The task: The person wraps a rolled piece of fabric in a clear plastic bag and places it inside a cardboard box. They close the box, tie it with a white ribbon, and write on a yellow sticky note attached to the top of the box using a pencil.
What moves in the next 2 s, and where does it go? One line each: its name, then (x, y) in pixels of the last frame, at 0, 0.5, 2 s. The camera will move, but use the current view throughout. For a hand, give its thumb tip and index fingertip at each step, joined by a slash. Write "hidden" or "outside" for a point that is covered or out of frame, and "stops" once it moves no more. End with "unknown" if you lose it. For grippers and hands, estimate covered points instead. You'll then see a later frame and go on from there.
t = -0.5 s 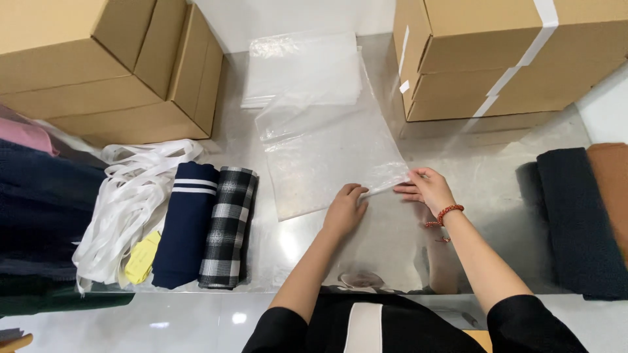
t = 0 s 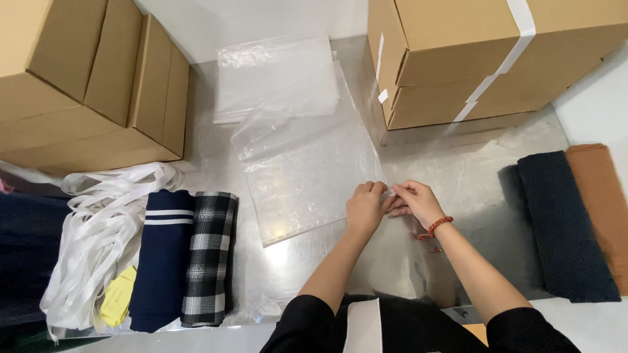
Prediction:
clear plastic bag: (308, 171) (310, 175) (320, 163)
left hand: (391, 201)/(383, 192) (387, 197)/(385, 193) (290, 239)/(276, 229)
right hand: (393, 186)/(393, 194) (394, 185)/(395, 199) (409, 186)/(407, 195)

